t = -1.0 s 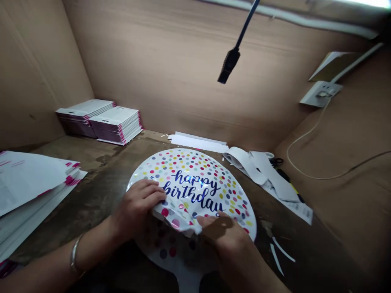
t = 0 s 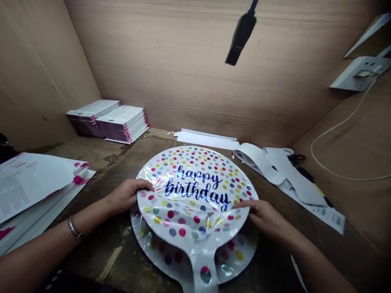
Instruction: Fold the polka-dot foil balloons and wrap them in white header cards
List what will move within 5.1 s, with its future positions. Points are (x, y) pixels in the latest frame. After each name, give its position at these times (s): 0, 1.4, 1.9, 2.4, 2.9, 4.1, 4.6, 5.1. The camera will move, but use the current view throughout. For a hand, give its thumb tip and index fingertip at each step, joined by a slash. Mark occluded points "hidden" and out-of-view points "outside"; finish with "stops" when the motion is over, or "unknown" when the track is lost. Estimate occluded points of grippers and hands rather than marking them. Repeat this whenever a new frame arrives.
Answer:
polka-dot happy birthday foil balloon: (195, 195) (194, 177) (194, 181) (193, 182) (195, 184) (196, 233) (192, 244) (192, 208)
left hand: (145, 195)/(152, 193) (146, 176)/(142, 179) (201, 224)/(205, 200) (199, 225)/(204, 200) (165, 192)/(171, 179) (172, 236)/(179, 225) (160, 224)/(172, 215) (158, 213)/(165, 215)
right hand: (243, 214)/(232, 211) (240, 189)/(241, 195) (212, 209)/(210, 191) (223, 218)/(217, 199) (218, 217)/(213, 201) (234, 250)/(218, 225) (227, 234)/(214, 217) (230, 233)/(220, 226)

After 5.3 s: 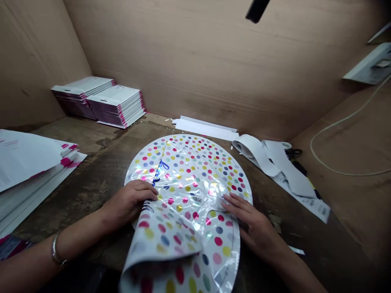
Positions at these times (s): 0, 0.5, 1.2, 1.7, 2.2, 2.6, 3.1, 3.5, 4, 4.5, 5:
polka-dot happy birthday foil balloon: (186, 220) (195, 207) (190, 183) (194, 186) (192, 183) (195, 185) (190, 186) (187, 185) (190, 173) (198, 191) (193, 191)
left hand: (149, 200)/(158, 202) (151, 190)/(153, 195) (153, 186)/(158, 186) (176, 181)/(180, 171) (191, 198)/(192, 176) (189, 197)/(191, 175) (167, 191)/(173, 173) (175, 162)/(166, 157) (178, 157)/(178, 153) (167, 188)/(172, 189) (156, 199)/(161, 200)
right hand: (232, 221)/(220, 206) (223, 211)/(216, 207) (218, 191)/(222, 200) (216, 192)/(219, 199) (200, 208)/(204, 187) (195, 198)/(192, 182) (194, 198)/(192, 183) (196, 198)/(192, 183) (211, 173)/(220, 155) (230, 201)/(220, 195) (221, 213)/(214, 216)

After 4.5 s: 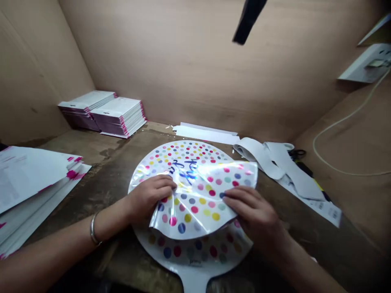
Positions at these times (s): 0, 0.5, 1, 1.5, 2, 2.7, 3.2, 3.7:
polka-dot happy birthday foil balloon: (202, 199) (196, 199) (194, 201) (199, 202) (204, 201) (203, 198) (192, 228) (195, 199)
left hand: (171, 197)/(175, 198) (160, 208)/(165, 209) (166, 193)/(164, 190) (190, 201)/(196, 184) (193, 203)/(195, 183) (189, 209)/(198, 198) (176, 224)/(183, 223) (177, 204)/(176, 203)
right hand: (235, 208)/(224, 202) (226, 221)/(219, 225) (221, 205)/(224, 216) (222, 205)/(224, 209) (240, 202)/(236, 192) (203, 184)/(204, 192) (212, 236)/(196, 221) (209, 207)/(213, 210)

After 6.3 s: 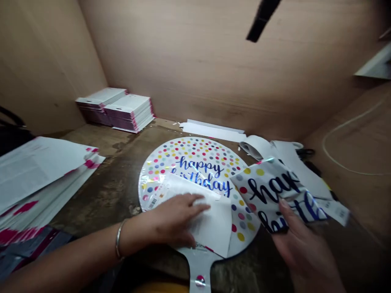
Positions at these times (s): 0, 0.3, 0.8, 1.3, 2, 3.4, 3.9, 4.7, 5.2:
polka-dot happy birthday foil balloon: (278, 195) (232, 210) (207, 205) (230, 217) hidden hidden hidden hidden hidden
white printed header card: (199, 213) (190, 206) (182, 205) (190, 204) (195, 210) (200, 195) (201, 194) (201, 195) (201, 200)
left hand: (195, 248)/(209, 208) (193, 236)/(203, 186) (189, 243)/(199, 183) (193, 236)/(206, 182) (195, 248)/(215, 199) (185, 218)/(191, 206) stops
right hand: (276, 201)/(282, 189) (236, 205)/(234, 196) (215, 202)/(212, 194) (232, 210)/(228, 204) (221, 209)/(218, 214) (197, 215)/(193, 219) (198, 215)/(191, 215) (193, 211)/(194, 217) (218, 207)/(213, 194)

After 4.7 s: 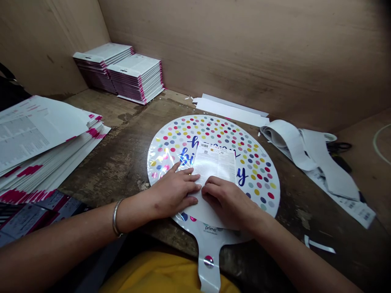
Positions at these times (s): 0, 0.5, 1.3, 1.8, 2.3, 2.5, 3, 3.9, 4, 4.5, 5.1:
white printed header card: (215, 179) (216, 184) (220, 183) (222, 178) (222, 174) (226, 173) (246, 175) (253, 188) (249, 183) (250, 183) (217, 170)
left hand: (195, 200)/(202, 191) (196, 200)/(204, 190) (197, 217)/(207, 188) (203, 205)/(208, 208) (201, 191)/(202, 176) (201, 192)/(205, 166) (228, 195)/(220, 184) (231, 205)/(225, 189) (229, 202)/(223, 187) (230, 202)/(222, 187) (207, 192)/(217, 182)
right hand: (205, 194)/(205, 200) (235, 194)/(229, 179) (215, 222)/(214, 199) (225, 215)/(219, 210) (222, 192)/(237, 190) (229, 188)/(237, 195) (252, 212)/(246, 195) (264, 228)/(259, 230) (292, 243)/(282, 249) (254, 229)/(244, 229) (233, 189)/(219, 185)

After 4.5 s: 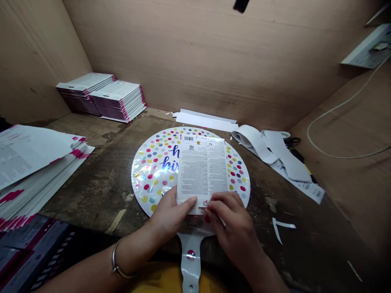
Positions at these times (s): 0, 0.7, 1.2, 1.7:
white printed header card: (202, 175) (180, 169) (109, 77) (111, 78)
left hand: (200, 196)/(197, 186) (184, 192)/(191, 182) (115, 94)/(113, 90) (158, 151)/(163, 144)
right hand: (219, 214)/(212, 216) (202, 185)/(195, 186) unknown

